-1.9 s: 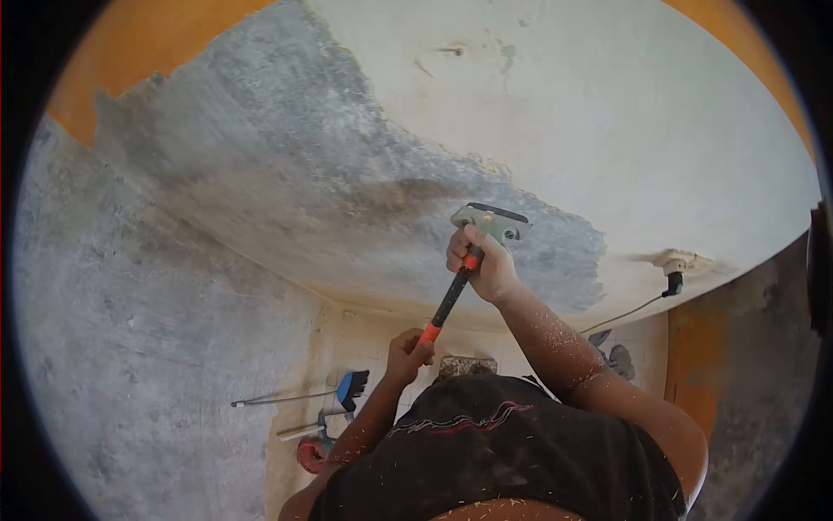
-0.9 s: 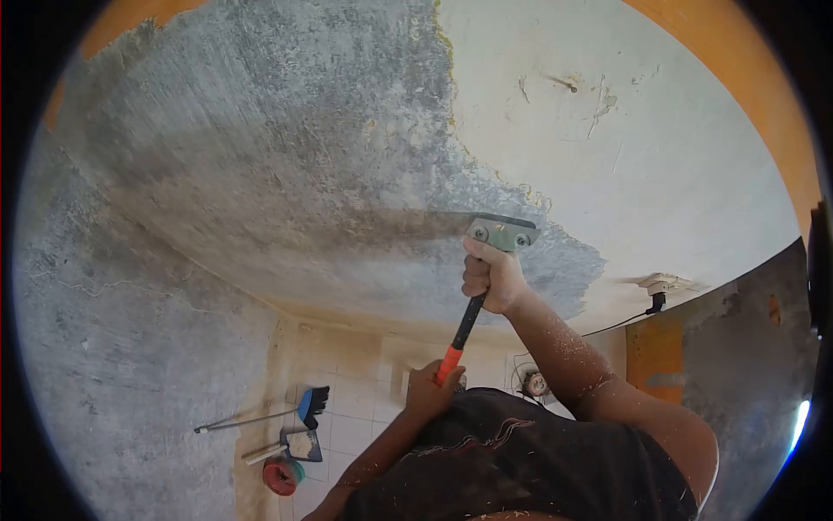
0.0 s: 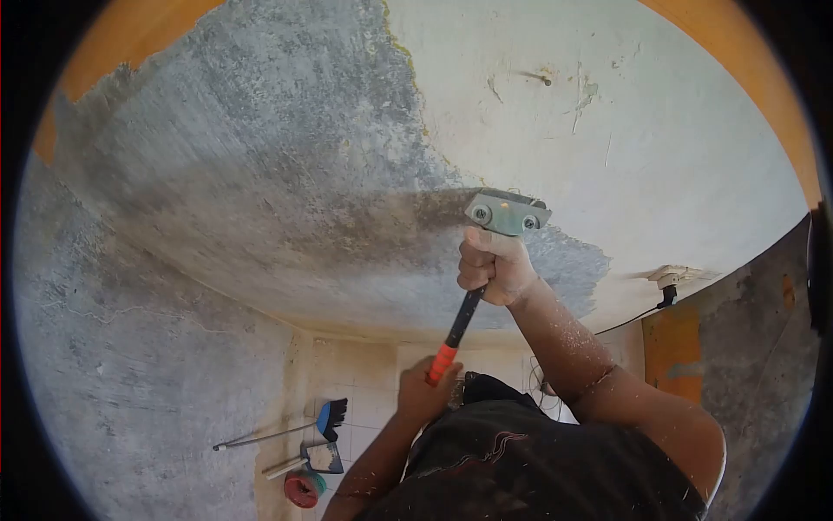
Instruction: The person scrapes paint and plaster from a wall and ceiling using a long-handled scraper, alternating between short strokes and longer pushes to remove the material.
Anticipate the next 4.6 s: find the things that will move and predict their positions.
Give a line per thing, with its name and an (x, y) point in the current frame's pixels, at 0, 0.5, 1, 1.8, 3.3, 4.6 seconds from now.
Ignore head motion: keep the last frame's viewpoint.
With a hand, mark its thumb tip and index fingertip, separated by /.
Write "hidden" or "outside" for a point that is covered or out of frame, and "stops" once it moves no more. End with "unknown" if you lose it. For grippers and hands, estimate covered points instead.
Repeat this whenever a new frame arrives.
long-handled scraper with black and orange grip: (472, 298) (476, 308) (477, 302) (470, 291) (453, 291) (451, 287)
left hand: (459, 365)/(449, 367) (469, 376)/(459, 378) (468, 367)/(456, 376) (458, 361)/(448, 370) (459, 380)/(454, 382) (427, 359)/(433, 362)
right hand: (472, 229)/(496, 250) (474, 244)/(497, 260) (477, 237)/(498, 252) (459, 218)/(485, 236) (464, 247)/(463, 274) (482, 219)/(478, 227)

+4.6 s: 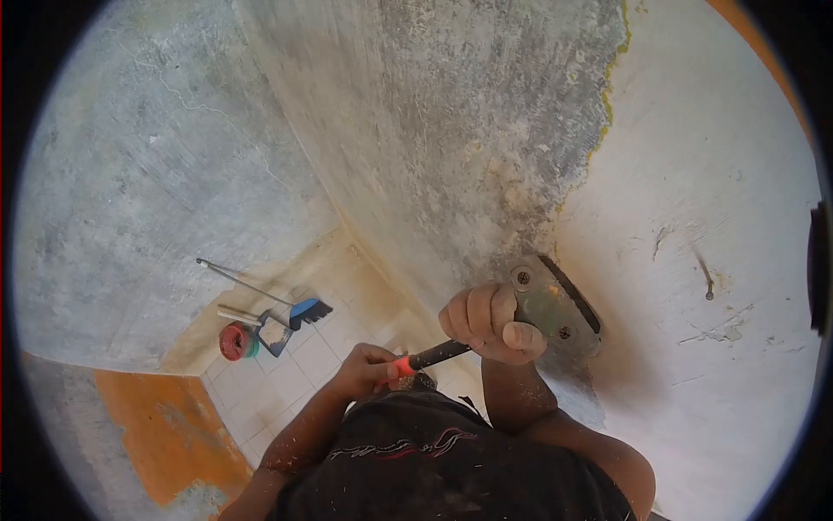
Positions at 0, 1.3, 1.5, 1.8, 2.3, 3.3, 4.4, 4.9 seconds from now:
long-handled scraper with black and orange grip: (462, 345) (451, 341) (448, 334) (446, 342) (441, 333) (437, 316) (444, 307) (444, 330)
left hand: (396, 369)/(400, 373) (386, 356)/(390, 357) (378, 348)/(382, 354) (381, 359)/(380, 369) (369, 347)/(367, 358) (360, 329)/(357, 340) (354, 326)/(352, 342) (359, 344)/(367, 355)
right hand: (531, 344)/(524, 338) (525, 329)/(516, 338) (513, 319)/(506, 334) (520, 310)/(510, 336) (520, 302)/(510, 331) (516, 271)/(508, 311) (543, 259)/(529, 309) (533, 262)/(516, 313)

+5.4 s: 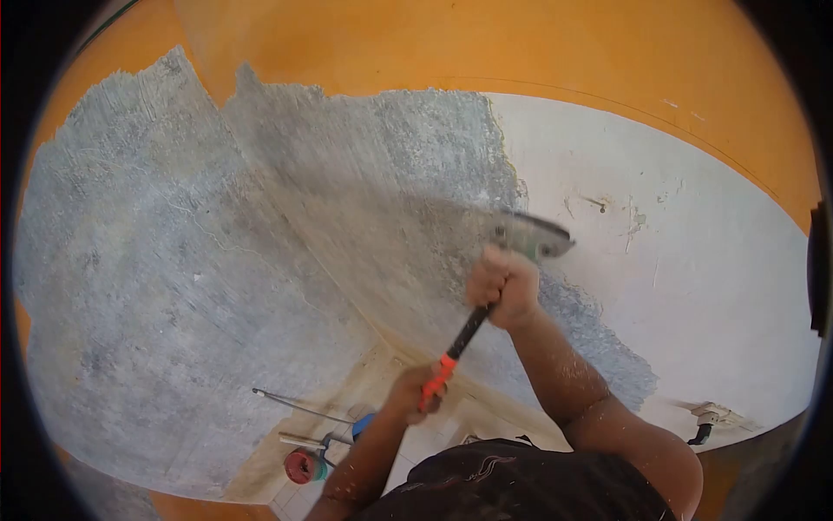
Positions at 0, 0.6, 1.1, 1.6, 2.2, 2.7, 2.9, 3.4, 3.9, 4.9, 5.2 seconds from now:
long-handled scraper with black and orange grip: (479, 314) (490, 279) (486, 296) (477, 297) (483, 301) (484, 292) (481, 293) (489, 285) (486, 270) (477, 261) (476, 276)
left hand: (434, 361)/(446, 372) (431, 345)/(450, 358) (410, 399)/(426, 369) (423, 388)/(416, 375) (440, 382)/(438, 371) (439, 374)/(432, 365) (428, 382)/(420, 371) (429, 375)/(422, 363) (425, 366)/(419, 357) (416, 356)/(414, 354) (419, 368)/(416, 368)
right hand: (491, 242)/(506, 272) (512, 197)/(524, 237) (515, 204)/(525, 247) (504, 208)/(513, 249) (512, 211)/(516, 254) (514, 204)/(514, 241) (518, 213)/(516, 248) (520, 215)/(511, 248) (507, 208)/(500, 240) (496, 189)/(491, 225) (498, 214)/(487, 248)

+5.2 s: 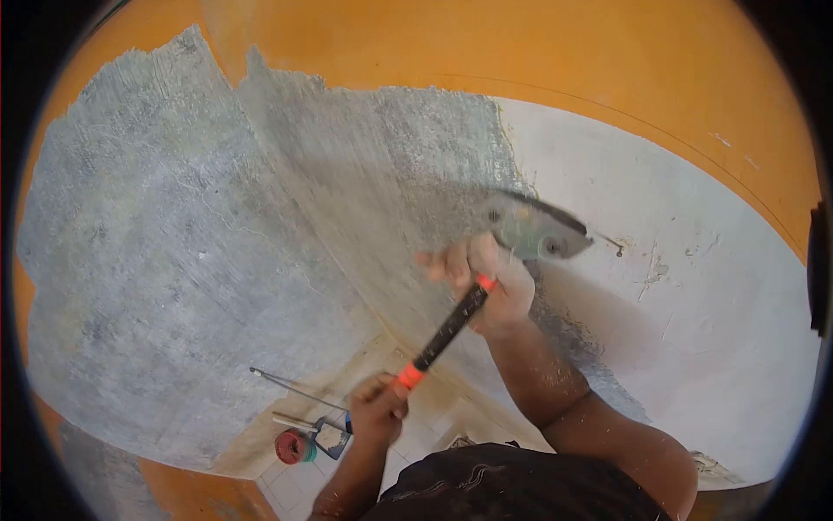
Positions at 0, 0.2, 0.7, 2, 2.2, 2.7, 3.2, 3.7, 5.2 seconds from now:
long-handled scraper with black and orange grip: (469, 303) (468, 288) (471, 306) (476, 320) (470, 291) (476, 322) (473, 323) (474, 276) (469, 304)
left hand: (399, 388)/(397, 386) (387, 380)/(384, 379) (392, 390)/(383, 385) (404, 399)/(402, 384) (390, 374)/(388, 359) (408, 396)/(403, 379) (413, 389)/(407, 373) (407, 353)/(402, 337) (412, 388)/(421, 384)
right hand: (497, 243)/(481, 280) (499, 220)/(486, 262) (502, 243)/(495, 279) (507, 250)/(499, 288) (499, 220)/(500, 263) (518, 237)/(524, 281) (510, 244)/(520, 284) (528, 176)/(540, 227) (489, 224)/(500, 257)

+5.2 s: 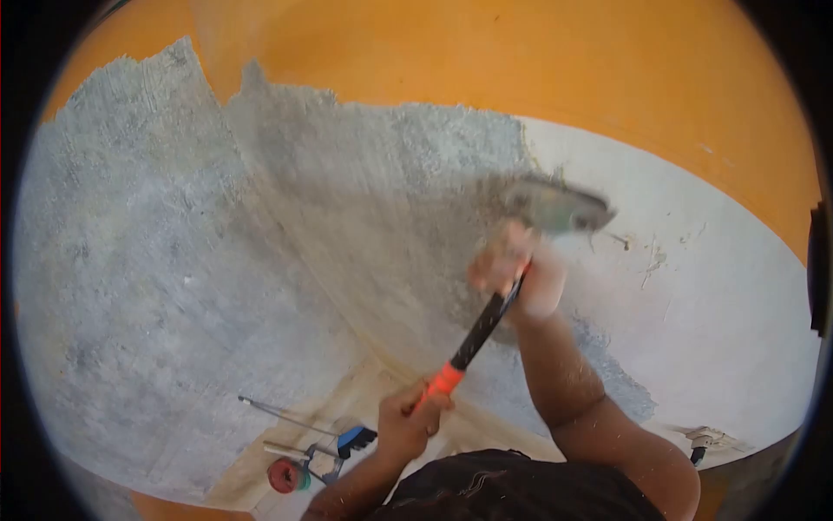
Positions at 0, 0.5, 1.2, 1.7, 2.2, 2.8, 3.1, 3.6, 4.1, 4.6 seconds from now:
long-handled scraper with black and orange grip: (497, 305) (491, 291) (499, 282) (502, 284) (503, 299) (493, 284) (483, 272) (490, 283) (488, 287) (474, 272)
left hand: (441, 394)/(446, 390) (423, 386)/(426, 362) (421, 374)/(429, 351) (424, 381)/(432, 359) (440, 390)/(450, 369) (423, 375)/(438, 381) (420, 372)/(438, 362) (436, 379)/(452, 387) (433, 386)/(449, 386) (402, 376)/(419, 365)
right hand: (520, 229)/(528, 258) (534, 192)/(539, 236) (547, 186)/(551, 229) (553, 187)/(546, 233) (536, 205)/(532, 249) (514, 188)/(521, 232) (502, 168)/(513, 211) (504, 187)/(516, 228) (498, 193)/(510, 235) (501, 183)/(506, 227)

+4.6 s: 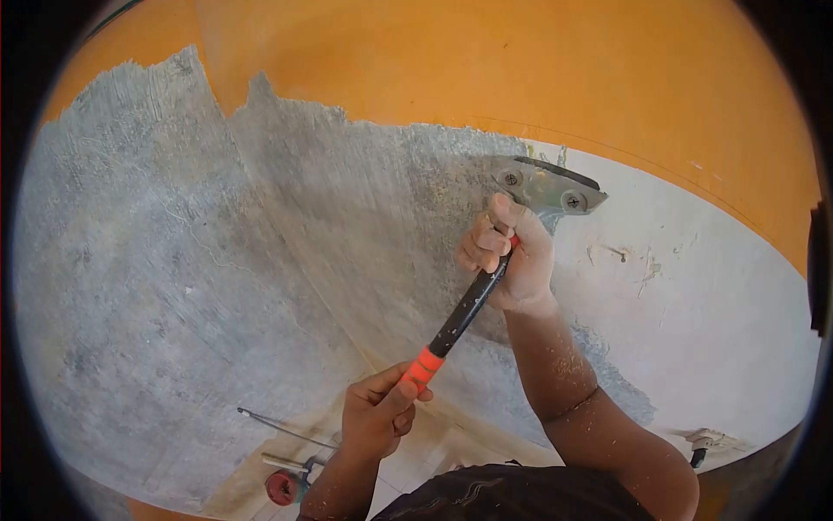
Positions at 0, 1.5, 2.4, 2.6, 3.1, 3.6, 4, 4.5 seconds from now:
long-handled scraper with black and orange grip: (483, 285) (504, 277) (494, 281) (501, 293) (506, 285) (513, 297) (512, 302) (477, 272)
left hand: (414, 384)/(428, 375) (433, 384)/(456, 374) (416, 384)/(435, 377) (433, 390)/(449, 406) (426, 387)/(446, 387) (439, 391)/(454, 399) (438, 383)/(452, 396) (407, 364)/(427, 381)
right hand: (508, 203)/(513, 243) (520, 183)/(531, 224) (513, 187)/(526, 232) (520, 203)/(534, 244) (525, 196)/(538, 236) (537, 204)/(547, 246) (538, 212)/(540, 243) (493, 186)/(499, 210)

